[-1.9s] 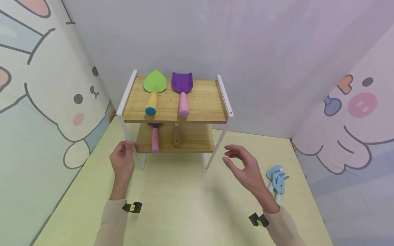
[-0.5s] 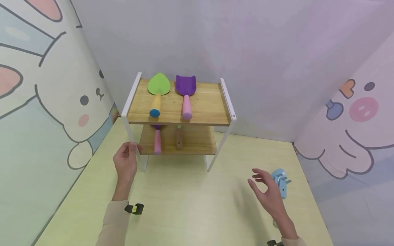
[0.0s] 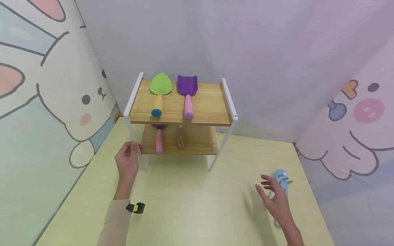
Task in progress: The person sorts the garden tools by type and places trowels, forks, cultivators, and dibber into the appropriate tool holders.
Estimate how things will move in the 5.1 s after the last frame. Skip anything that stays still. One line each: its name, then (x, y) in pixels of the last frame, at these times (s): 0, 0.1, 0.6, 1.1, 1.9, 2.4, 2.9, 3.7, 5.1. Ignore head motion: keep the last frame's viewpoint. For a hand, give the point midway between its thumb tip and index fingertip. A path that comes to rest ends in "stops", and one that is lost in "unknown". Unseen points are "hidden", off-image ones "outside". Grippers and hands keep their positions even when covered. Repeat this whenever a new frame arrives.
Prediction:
light blue garden fork: (285, 191) (285, 191) (285, 191) (285, 191) (281, 197) (281, 197) (282, 197) (282, 193) (273, 186)
right hand: (262, 184) (264, 186) (273, 194) (284, 203) (284, 209) (283, 210) (284, 209) (285, 205) (275, 199)

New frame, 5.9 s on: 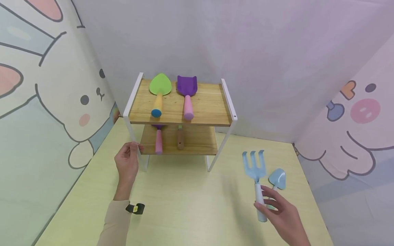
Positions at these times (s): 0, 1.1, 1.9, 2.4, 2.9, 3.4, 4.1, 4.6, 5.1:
light blue garden fork: (257, 182) (233, 178) (221, 170) (213, 163) (209, 153) (208, 146) (204, 139) (201, 136) (200, 133)
right hand: (259, 199) (236, 196) (223, 188) (214, 178) (209, 168) (207, 159) (201, 150) (197, 146) (196, 144)

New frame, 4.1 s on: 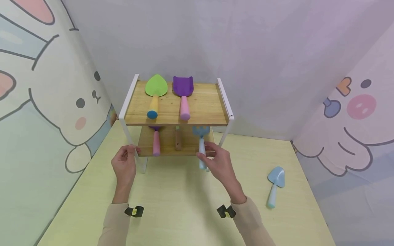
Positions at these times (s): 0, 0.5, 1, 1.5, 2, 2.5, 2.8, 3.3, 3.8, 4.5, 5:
light blue garden fork: (201, 139) (198, 136) (197, 134) stops
right hand: (199, 151) (195, 146) (194, 144) (197, 145) (197, 143) (197, 143) (197, 139) (199, 143) (201, 151) (213, 161) (228, 167)

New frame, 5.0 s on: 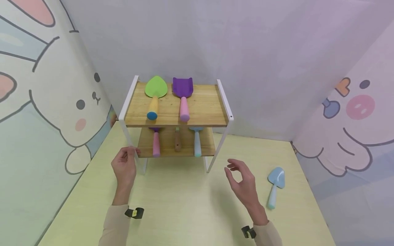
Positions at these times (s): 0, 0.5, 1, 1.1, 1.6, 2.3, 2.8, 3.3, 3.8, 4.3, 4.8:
light blue trowel: (275, 185) (275, 185) (275, 185) (275, 185) (275, 185) (276, 185) (276, 186) (274, 186) (271, 184) (269, 180) (267, 178)
right hand: (228, 168) (245, 171) (260, 178) (263, 179) (273, 187) (278, 194) (278, 194) (276, 195) (273, 195) (271, 192) (270, 190)

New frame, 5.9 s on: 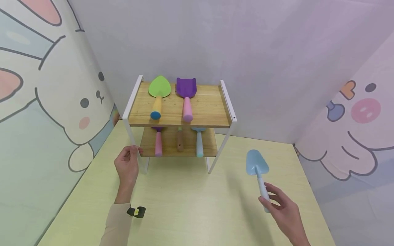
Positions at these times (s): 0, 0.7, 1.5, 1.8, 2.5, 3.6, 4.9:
light blue trowel: (259, 176) (247, 176) (234, 172) (229, 169) (222, 155) (219, 125) (214, 111)
right hand: (264, 194) (253, 194) (241, 190) (236, 188) (230, 177) (223, 145) (216, 123)

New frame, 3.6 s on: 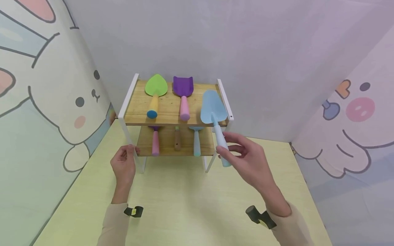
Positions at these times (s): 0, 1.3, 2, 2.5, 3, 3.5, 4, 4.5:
light blue trowel: (216, 124) (211, 110) (210, 104) (208, 98) stops
right hand: (221, 144) (213, 122) (220, 113) (213, 108) (211, 103) (213, 103) (219, 109) (222, 119)

